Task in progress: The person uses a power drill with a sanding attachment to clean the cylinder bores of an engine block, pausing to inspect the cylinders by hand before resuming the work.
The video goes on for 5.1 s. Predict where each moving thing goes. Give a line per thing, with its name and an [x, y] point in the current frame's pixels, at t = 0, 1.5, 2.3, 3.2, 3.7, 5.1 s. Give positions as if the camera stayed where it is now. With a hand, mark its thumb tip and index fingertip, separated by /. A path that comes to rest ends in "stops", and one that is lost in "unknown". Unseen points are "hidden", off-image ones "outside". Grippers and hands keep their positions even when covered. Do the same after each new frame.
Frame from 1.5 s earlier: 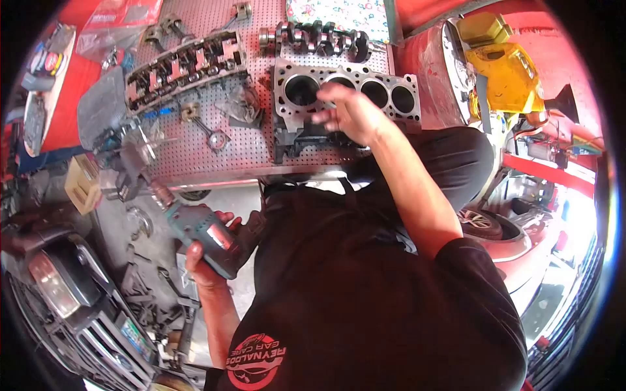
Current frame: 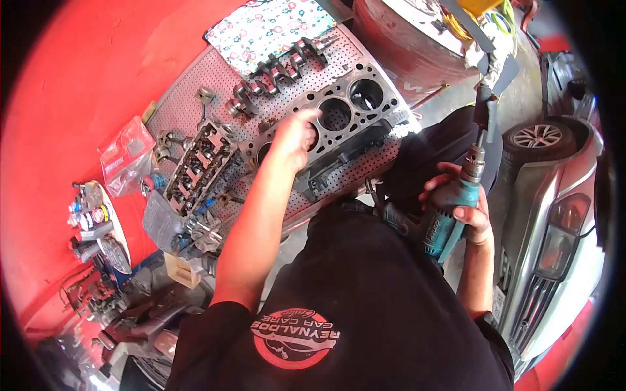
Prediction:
teal power drill with sanding attachment: [450, 210] [459, 179] [457, 183] [452, 198] [452, 194] [356, 190]
left hand: [317, 113]/[319, 120] [283, 107]/[302, 125] [280, 104]/[305, 123] [296, 120]/[296, 80] [294, 121]/[300, 81] [337, 252]/[316, 196]
right hand: [461, 212]/[441, 161] [475, 169]/[448, 130] [471, 172]/[447, 132] [466, 189]/[445, 142] [468, 181]/[446, 137] [365, 125]/[341, 144]

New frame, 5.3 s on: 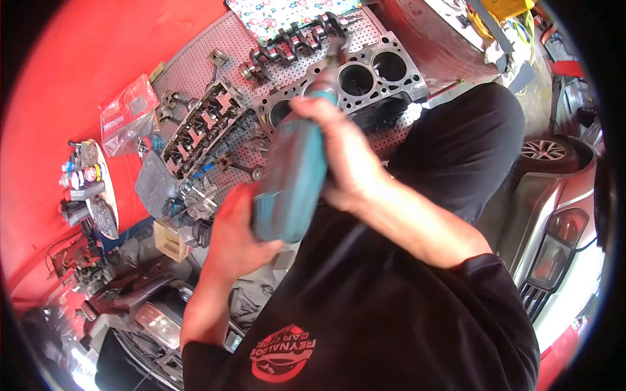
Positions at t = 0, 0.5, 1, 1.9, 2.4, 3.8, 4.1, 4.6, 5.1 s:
teal power drill with sanding attachment: [295, 171] [248, 144] [276, 89] [277, 60] [276, 59] [284, 56] [284, 53] [284, 50] [282, 62]
left hand: [277, 228]/[265, 184] [227, 210]/[229, 190] [238, 142]/[239, 134] [233, 100]/[239, 94] [235, 94]/[241, 89] [251, 89]/[251, 86] [248, 87]/[249, 82] [258, 80]/[256, 74] [247, 97]/[248, 91]
right hand: [298, 99]/[285, 119] [281, 98]/[254, 116] [315, 61]/[280, 70] [318, 46]/[280, 51] [316, 46]/[278, 53] [326, 41]/[283, 51] [330, 36]/[284, 48] [328, 36]/[282, 48] [324, 43]/[285, 56]

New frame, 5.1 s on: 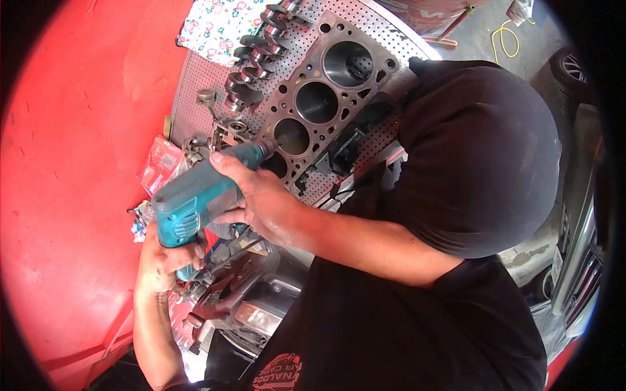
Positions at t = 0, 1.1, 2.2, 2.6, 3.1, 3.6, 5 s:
teal power drill with sanding attachment: [203, 193] [201, 198] [213, 191] [220, 192] [229, 192] [235, 195] [235, 189]
left hand: [195, 253]/[199, 227] [201, 264]/[202, 242] [214, 256]/[216, 236] [221, 255]/[222, 231] [234, 253]/[236, 237] [242, 256]/[243, 243] [240, 248]/[242, 237]
right hand: [219, 150]/[208, 169] [218, 152]/[205, 173] [229, 147]/[215, 167] [233, 149]/[220, 170] [242, 148]/[227, 171] [249, 149]/[233, 175] [253, 146]/[235, 166]

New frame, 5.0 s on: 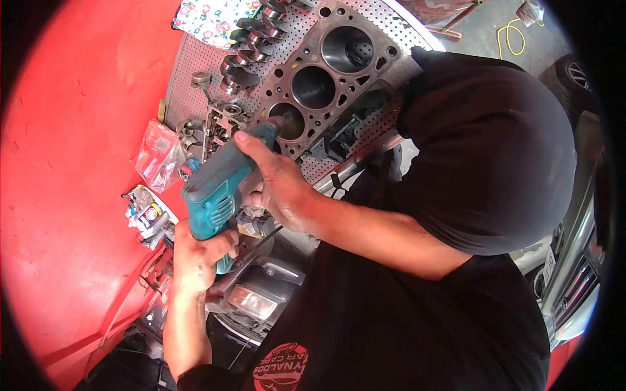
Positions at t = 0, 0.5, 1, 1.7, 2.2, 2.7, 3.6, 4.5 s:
teal power drill with sanding attachment: [226, 176] [248, 155] [263, 139] [264, 136] [242, 171] [214, 183] stops
left hand: [231, 236]/[233, 224] [249, 208]/[254, 201] [265, 188]/[268, 180] [264, 181]/[268, 173] [242, 222]/[243, 214] [218, 242]/[219, 232] stops
right hand: [245, 132]/[227, 152] [239, 177]/[231, 183] [259, 145]/[244, 161] [281, 123]/[247, 141] [264, 139]/[241, 152] [230, 155]/[216, 166] stops

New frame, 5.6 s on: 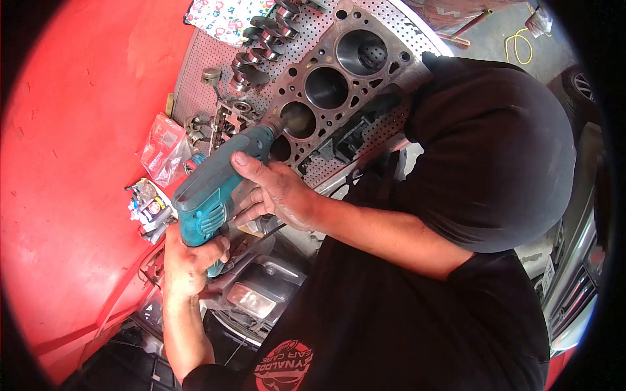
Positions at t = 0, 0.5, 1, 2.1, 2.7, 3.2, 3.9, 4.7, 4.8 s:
teal power drill with sanding attachment: [220, 183] [221, 177] [219, 176] [215, 173] [218, 177] [212, 180] [207, 177] stops
left hand: [221, 242]/[223, 232] [223, 238]/[224, 226] [222, 240]/[224, 226] [220, 237]/[222, 221] [223, 238]/[225, 227] [217, 243]/[222, 226] [212, 241]/[214, 218] [206, 243]/[211, 224] [207, 245]/[211, 224]
right hand: [239, 153]/[221, 168] [247, 144]/[225, 161] [243, 149]/[222, 165] [241, 145]/[220, 161] [245, 148]/[221, 165] [239, 152]/[219, 168] [229, 153]/[214, 167] [223, 155]/[208, 173] [224, 155]/[209, 173]

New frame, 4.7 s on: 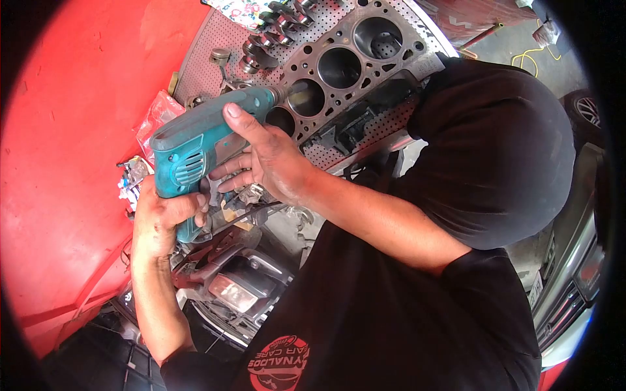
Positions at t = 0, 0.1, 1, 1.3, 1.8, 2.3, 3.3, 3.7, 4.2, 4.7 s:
teal power drill with sanding attachment: [205, 133] [207, 134] [201, 128] [200, 126] [197, 138] [202, 231] [264, 237] [381, 206] [387, 194] [371, 202]
left hand: [197, 203]/[205, 184] [198, 204]/[205, 184] [191, 198]/[195, 175] [190, 196]/[194, 171] [186, 208]/[191, 179] [224, 289]/[215, 250] [290, 226]/[277, 203] [270, 107]/[300, 87] [257, 156]/[268, 136] [279, 104]/[296, 84]
right hand: [233, 105]/[210, 132] [235, 104]/[211, 132] [226, 104]/[208, 131] [227, 102]/[208, 129] [220, 116]/[204, 138] [196, 242]/[199, 217] [245, 258]/[262, 196] [385, 223]/[374, 165] [393, 211]/[382, 159] [368, 215]/[369, 160]

